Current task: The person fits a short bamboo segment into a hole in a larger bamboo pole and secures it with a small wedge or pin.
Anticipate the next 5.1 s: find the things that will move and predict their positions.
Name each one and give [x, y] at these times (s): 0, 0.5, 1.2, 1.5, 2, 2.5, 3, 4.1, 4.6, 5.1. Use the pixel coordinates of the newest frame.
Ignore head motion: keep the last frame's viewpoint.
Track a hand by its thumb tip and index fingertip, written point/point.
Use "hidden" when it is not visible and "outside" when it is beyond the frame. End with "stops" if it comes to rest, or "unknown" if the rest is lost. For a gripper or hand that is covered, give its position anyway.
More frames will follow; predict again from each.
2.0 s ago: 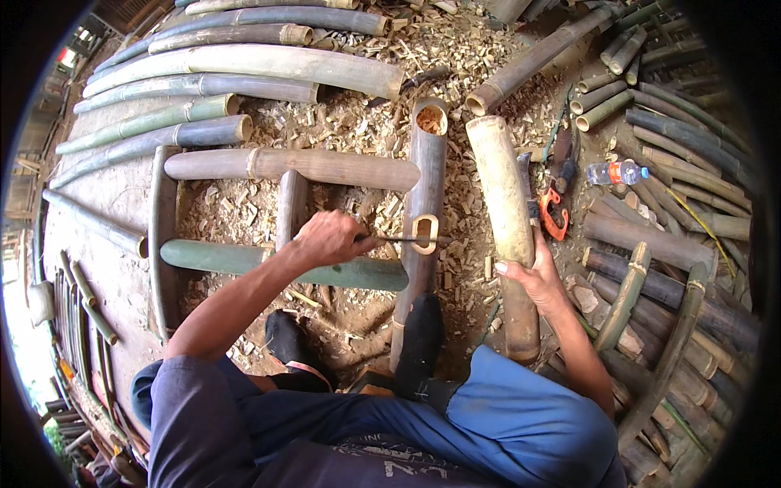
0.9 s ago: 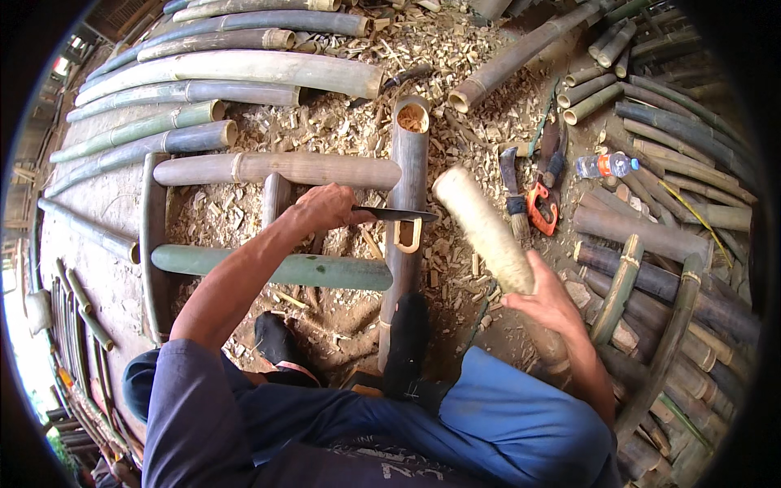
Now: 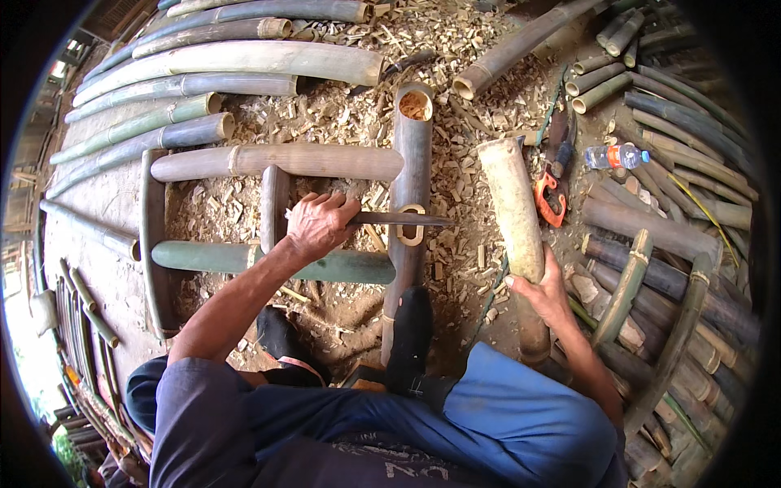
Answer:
short pale bamboo segment: [520, 242] [482, 271] [494, 295] [494, 292] [513, 249] [495, 289] [508, 240] [467, 237] [475, 214] [490, 223]
straight dark knife: [381, 218] [364, 245] [367, 243] [366, 241] [366, 236] [370, 234] [369, 197] [351, 202] [354, 204] [354, 216]
left hand: [360, 227]/[349, 212] [337, 242]/[338, 237] [340, 240]/[339, 238] [338, 238]/[337, 235] [340, 234]/[338, 231] [348, 240]/[347, 231] [358, 203]/[336, 197] [345, 207]/[319, 199] [346, 212]/[313, 203] [342, 221]/[327, 215]
right hand: [511, 282]/[525, 240] [504, 301]/[507, 253] [523, 281]/[514, 255] [528, 280]/[513, 249] [531, 266]/[521, 234] [518, 298]/[503, 261] [493, 283]/[514, 242] [463, 278]/[483, 226] [456, 268]/[484, 212] [483, 268]/[495, 211]

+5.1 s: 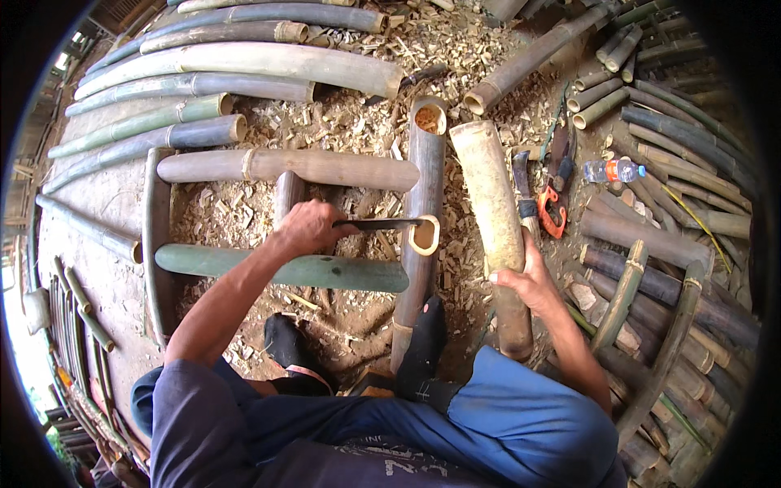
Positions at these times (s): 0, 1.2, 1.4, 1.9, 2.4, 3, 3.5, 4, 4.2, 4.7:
short pale bamboo segment: [500, 234] [462, 249] [448, 274] [448, 258] [491, 241] [476, 247] [469, 240] [502, 252] [496, 282] [523, 262]
straight dark knife: [365, 224] [354, 242] [357, 242] [356, 239] [374, 218] [368, 215] [368, 215] [377, 254] [377, 247] [380, 244]
left hand: [354, 229]/[338, 223] [322, 245]/[333, 233] [323, 245]/[333, 233] [324, 241]/[335, 228] [358, 225]/[339, 221] [356, 220]/[332, 215] [356, 221]/[327, 217] [364, 264]/[358, 243] [360, 250]/[354, 241] [350, 248]/[355, 236]
right hand: [495, 276]/[503, 222] [477, 268]/[456, 234] [473, 273]/[450, 242] [469, 276]/[446, 235] [482, 279]/[497, 237] [473, 280]/[495, 223] [463, 277]/[481, 225] [495, 291]/[514, 238] [510, 308]/[517, 258] [533, 288]/[523, 251]

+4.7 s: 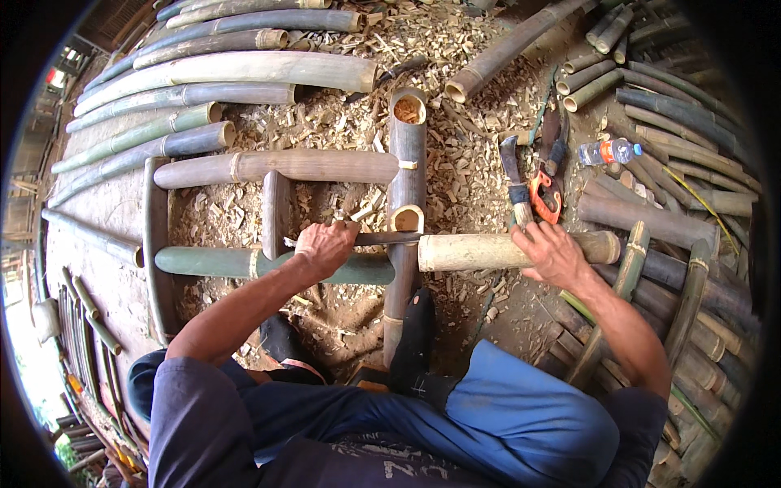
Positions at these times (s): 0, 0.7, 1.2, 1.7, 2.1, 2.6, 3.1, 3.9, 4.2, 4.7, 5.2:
short pale bamboo segment: [514, 250] [526, 231] [508, 248] [503, 258] [498, 258] [492, 271] [524, 245] [514, 213] [506, 237] [495, 273] [482, 249]
straight dark knife: [369, 239] [382, 212] [382, 209] [383, 214] [379, 215] [369, 242] [368, 238] [376, 205] [382, 216] [380, 216] [364, 223]
left hand: [339, 244]/[343, 232] [374, 223]/[349, 222] [373, 216]/[346, 215] [375, 220]/[344, 221] [371, 221]/[341, 218] [347, 243]/[345, 237] [344, 239]/[344, 237] [363, 228]/[360, 225] [374, 223]/[347, 221] [370, 229]/[349, 220] [352, 232]/[336, 229]
right hand: [527, 277]/[512, 238] [517, 254]/[530, 219] [497, 282]/[512, 240] [507, 282]/[519, 246] [501, 289]/[513, 253] [510, 293]/[511, 245] [537, 269]/[519, 227] [513, 244]/[528, 201] [494, 266]/[511, 230] [491, 299]/[509, 258] [491, 281]/[498, 229]

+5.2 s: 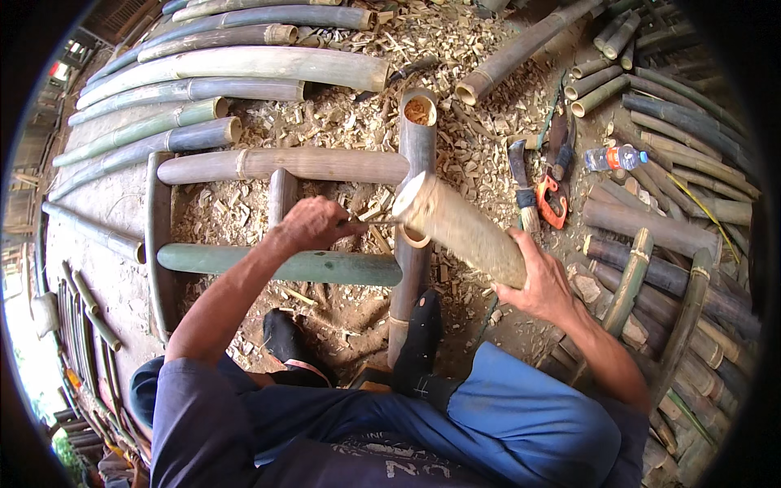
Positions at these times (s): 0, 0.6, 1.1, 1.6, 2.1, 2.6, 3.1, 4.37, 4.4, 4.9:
short pale bamboo segment: [492, 253] [475, 240] [466, 238] [446, 261] [487, 272] [462, 293] stops
straight dark knife: [372, 223] [361, 229] [355, 232] [341, 188] [385, 172] [507, 236] [513, 244] stops
left hand: [360, 232]/[343, 229] [340, 237]/[346, 217] [323, 236]/[352, 212] [335, 210]/[345, 197] [397, 182]/[410, 191] [417, 230]/[410, 211] [362, 152]/[362, 130] [348, 254]/[343, 225] [347, 257]/[341, 227] [346, 270]/[336, 239]
right hand: [500, 285]/[508, 233] [475, 268]/[486, 220] [473, 265]/[448, 221] [459, 284]/[444, 237] [480, 300]/[512, 269] [505, 276]/[520, 251] [483, 318]/[501, 306] [507, 287]/[517, 275] [508, 283]/[517, 270] [522, 192]/[535, 175]

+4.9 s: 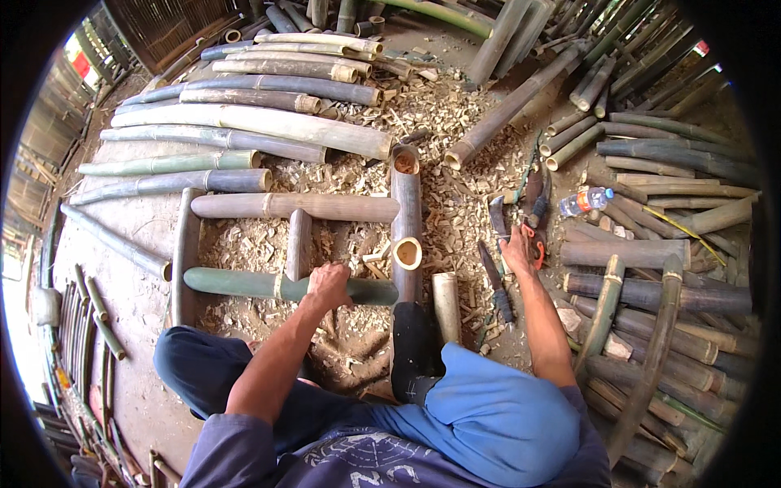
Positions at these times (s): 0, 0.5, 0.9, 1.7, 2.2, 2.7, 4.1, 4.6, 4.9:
curved carving knife with wrapped handle: [500, 228] [485, 255] [427, 267] [423, 270] [438, 315] [418, 302] [398, 303] [407, 306] [385, 286]
left hand: [351, 307]/[344, 281] [434, 294]/[440, 261] [448, 308]/[480, 272] [463, 254]/[445, 204] [433, 300]/[459, 280] [418, 304]/[457, 286] [385, 327]/[373, 316] [411, 335]/[394, 325] [361, 305]/[357, 293]
right hand: [502, 241]/[514, 226] [482, 244]/[479, 239] [443, 302]/[443, 291] [452, 261]/[442, 254] [432, 295]/[430, 284] [417, 287]/[416, 288] [406, 279]/[398, 289] [406, 281]/[404, 292] [401, 278]/[390, 281]

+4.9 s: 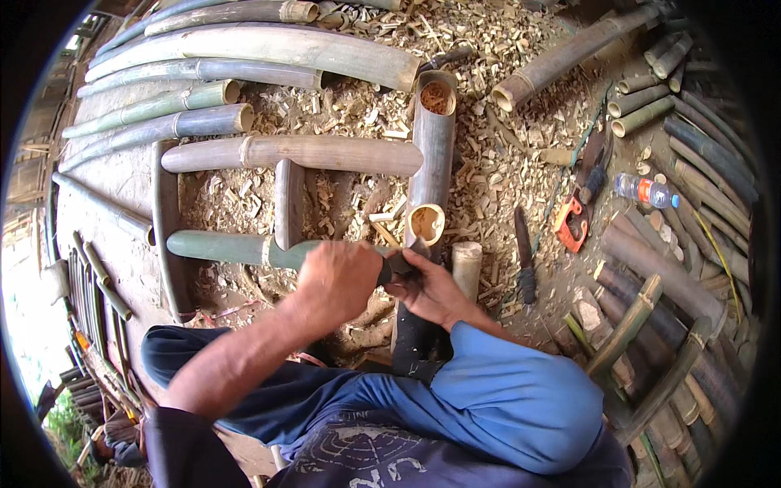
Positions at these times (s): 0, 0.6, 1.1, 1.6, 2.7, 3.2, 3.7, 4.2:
curved carving knife with wrapped handle: [389, 267] [425, 289] [370, 251] [369, 251] [360, 234] [361, 243] [361, 249] [390, 255]
left hand: [358, 289]/[354, 273] [433, 321]/[411, 300] [352, 274]/[340, 266] [357, 276]/[342, 263] [338, 251]/[332, 234] [347, 266]/[339, 245] [347, 264]/[338, 243] [385, 279]/[367, 267]
right hand: [412, 251]/[397, 256] [424, 254]/[420, 264] [405, 223]/[392, 226] [403, 222]/[394, 223] [392, 222]/[385, 217] [393, 223]/[385, 219] [390, 222]/[382, 222] [402, 239]/[386, 241]

